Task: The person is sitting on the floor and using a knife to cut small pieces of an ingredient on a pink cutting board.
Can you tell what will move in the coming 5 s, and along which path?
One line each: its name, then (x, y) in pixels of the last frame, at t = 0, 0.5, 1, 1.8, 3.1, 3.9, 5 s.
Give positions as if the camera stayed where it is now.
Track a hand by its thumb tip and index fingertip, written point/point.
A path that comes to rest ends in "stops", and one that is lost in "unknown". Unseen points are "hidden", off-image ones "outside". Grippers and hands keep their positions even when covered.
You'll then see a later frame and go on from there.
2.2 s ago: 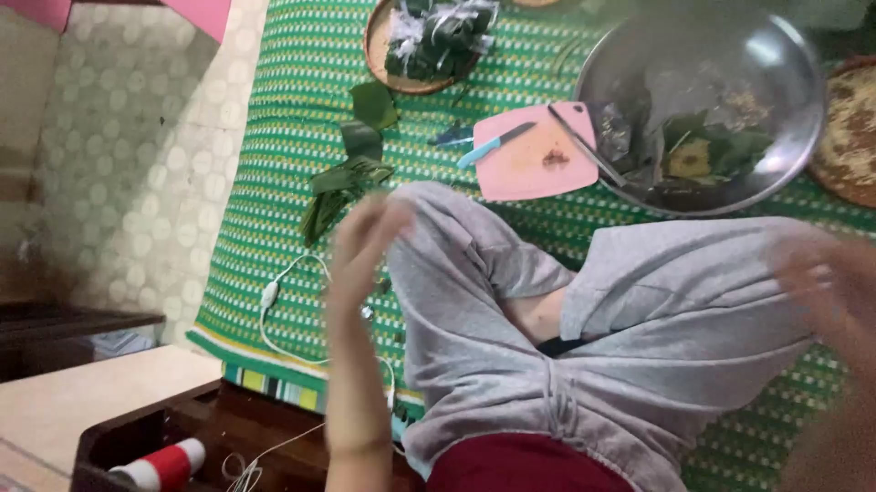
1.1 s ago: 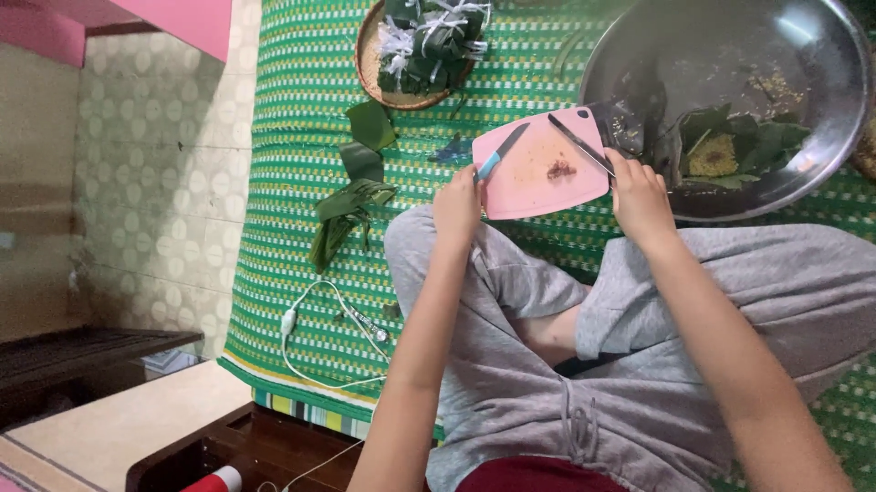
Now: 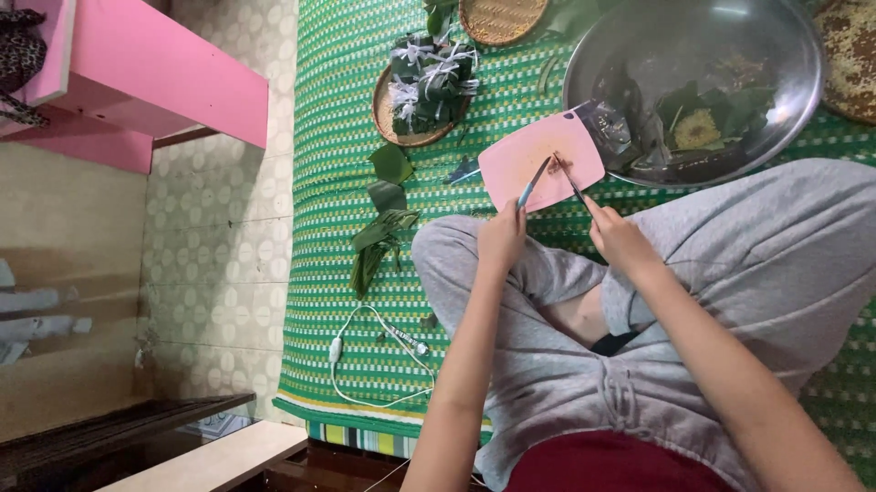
blue-handled knife: (528, 189) (536, 197) (541, 192) (527, 196) (508, 175) (509, 174) (499, 185)
black-handled knife: (578, 190) (579, 204) (578, 208) (582, 207) (585, 195) stops
left hand: (522, 212)/(518, 204) (528, 217)/(526, 202) (532, 220)/(531, 197) (521, 220)/(518, 205) (504, 208)/(497, 186) (503, 213)/(490, 195) unknown
right hand: (597, 223)/(586, 197) (597, 230)/(586, 206) (593, 234)/(585, 206) (607, 230)/(602, 203) (608, 220)/(608, 203) (609, 222)/(610, 203) (602, 219)/(601, 196)

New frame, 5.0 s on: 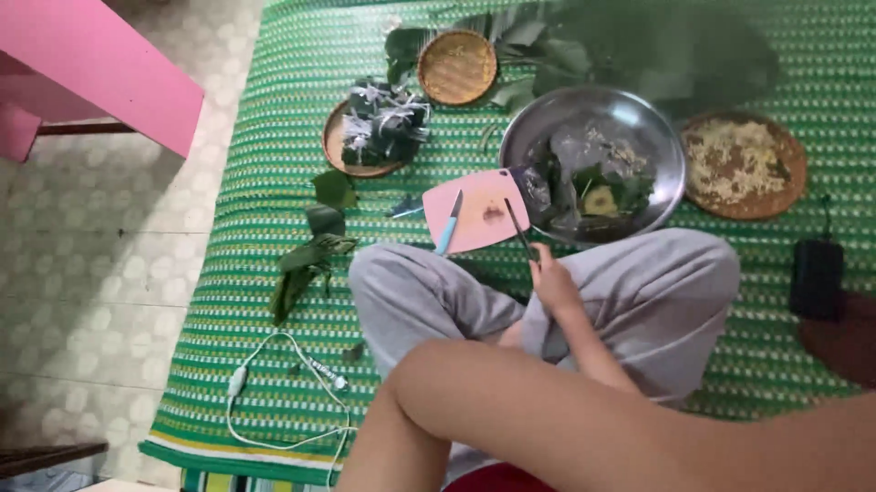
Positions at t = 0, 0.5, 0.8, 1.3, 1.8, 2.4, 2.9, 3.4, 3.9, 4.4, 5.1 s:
blue-handled knife: (450, 223) (450, 223) (450, 223) (460, 221) (457, 219) (471, 221) (480, 228) (480, 234) (479, 232) (473, 230) (468, 226)
right hand: (528, 262)/(528, 243) (519, 265)/(519, 246) (528, 264)/(529, 245) (533, 268)/(537, 251) (543, 261)/(544, 252) (544, 261)/(544, 250) (544, 260)/(543, 250) (546, 261)/(548, 253) (540, 266)/(542, 255) (545, 248)/(543, 239) (543, 251)/(541, 240)

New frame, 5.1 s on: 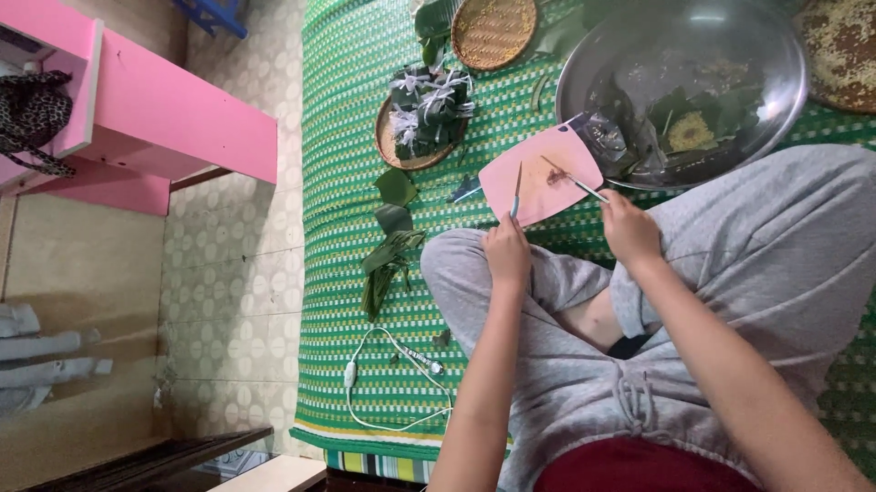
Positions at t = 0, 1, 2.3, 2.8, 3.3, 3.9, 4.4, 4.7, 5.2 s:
blue-handled knife: (516, 197) (511, 192) (524, 193) (534, 195) (538, 199) (533, 197) (537, 197) (530, 197) (530, 201)
black-handled knife: (582, 186) (561, 206) (577, 192) (578, 192) (581, 189) (587, 189) (585, 191) (587, 192) (578, 196)
right hand: (605, 209)/(601, 197) (575, 233)/(578, 224) (597, 222)/(597, 210) (601, 213)/(598, 201) (601, 211)/(600, 198) (605, 212)/(606, 199) (603, 213)/(605, 199) (602, 211)/(604, 199) (597, 219)/(597, 209)

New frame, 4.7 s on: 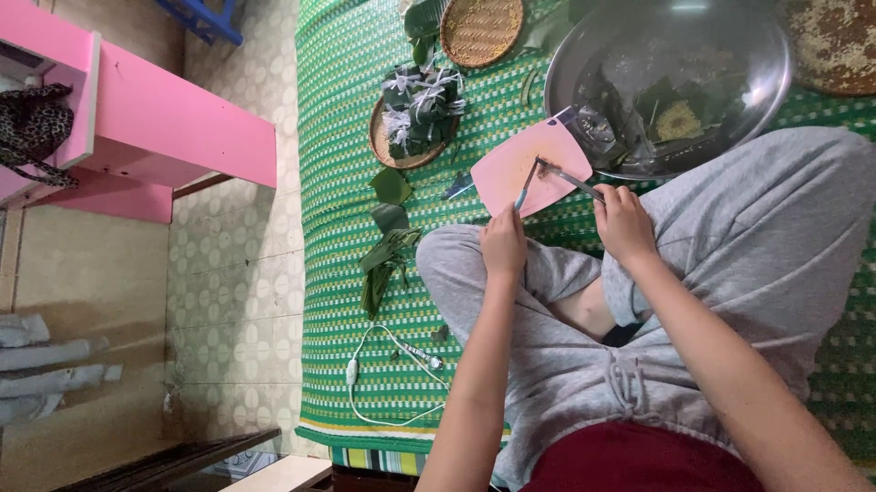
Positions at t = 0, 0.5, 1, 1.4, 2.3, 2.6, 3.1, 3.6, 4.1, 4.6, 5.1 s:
black-handled knife: (580, 184) (572, 189) (570, 198) (576, 203) (568, 194) (568, 204) (571, 211) (574, 199) stops
right hand: (596, 204)/(597, 191) (591, 211)/(591, 201) (589, 224)/(583, 205) (589, 225)/(583, 201) (589, 223)/(578, 201) (587, 221)/(582, 206) (579, 231)/(585, 224) (580, 220)/(585, 215) (572, 209)/(580, 211) stops

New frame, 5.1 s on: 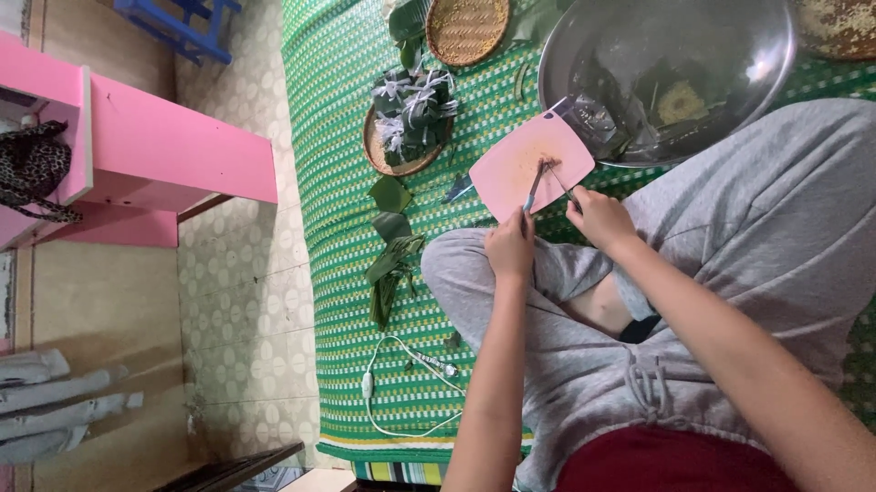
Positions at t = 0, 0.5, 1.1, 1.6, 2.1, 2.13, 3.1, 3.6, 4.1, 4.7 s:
blue-handled knife: (531, 197) (531, 197) (532, 199) (534, 199) (533, 198) (533, 198) (524, 177) stops
black-handled knife: (567, 191) (567, 191) (564, 193) (566, 192) (574, 201) (575, 201) (577, 136) (583, 143) stops
left hand: (530, 213)/(524, 209) (530, 215)/(525, 209) (530, 216)/(525, 210) (531, 216)/(527, 211) (530, 217)/(524, 211) (529, 216)/(524, 211) (517, 201)/(513, 191) stops
right hand: (572, 203)/(579, 207) (573, 204)/(578, 206) (569, 204)/(575, 208) (573, 208)/(581, 213) (583, 213)/(591, 217) (584, 214)/(592, 216) (599, 132)/(596, 129) (600, 139)/(600, 136) (601, 138)/(601, 134) (604, 139)/(608, 133)

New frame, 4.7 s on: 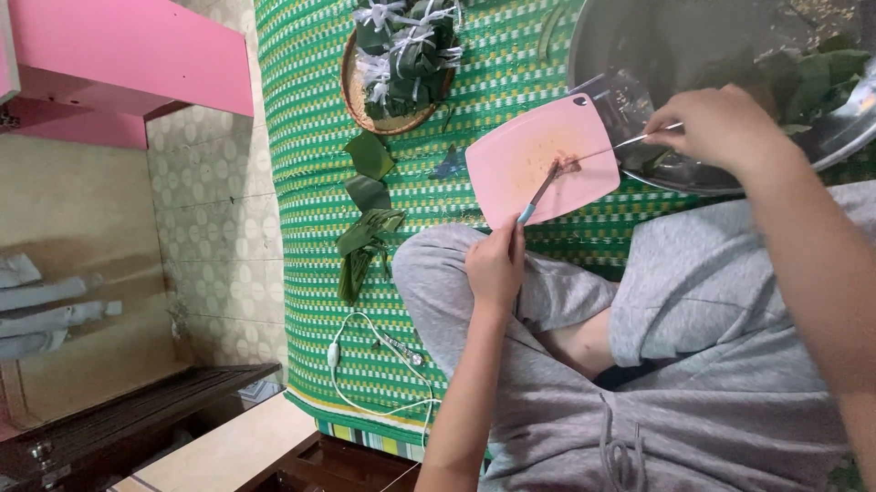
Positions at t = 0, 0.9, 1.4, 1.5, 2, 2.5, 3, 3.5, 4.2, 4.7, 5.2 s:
left hand: (517, 231)/(517, 216) (518, 231)/(518, 216) (519, 232)/(518, 217) (519, 232)/(518, 217) (520, 231)/(519, 218) (520, 232)/(519, 218) (523, 230)/(519, 224) (528, 230)/(517, 237) (531, 229)/(522, 232) stops

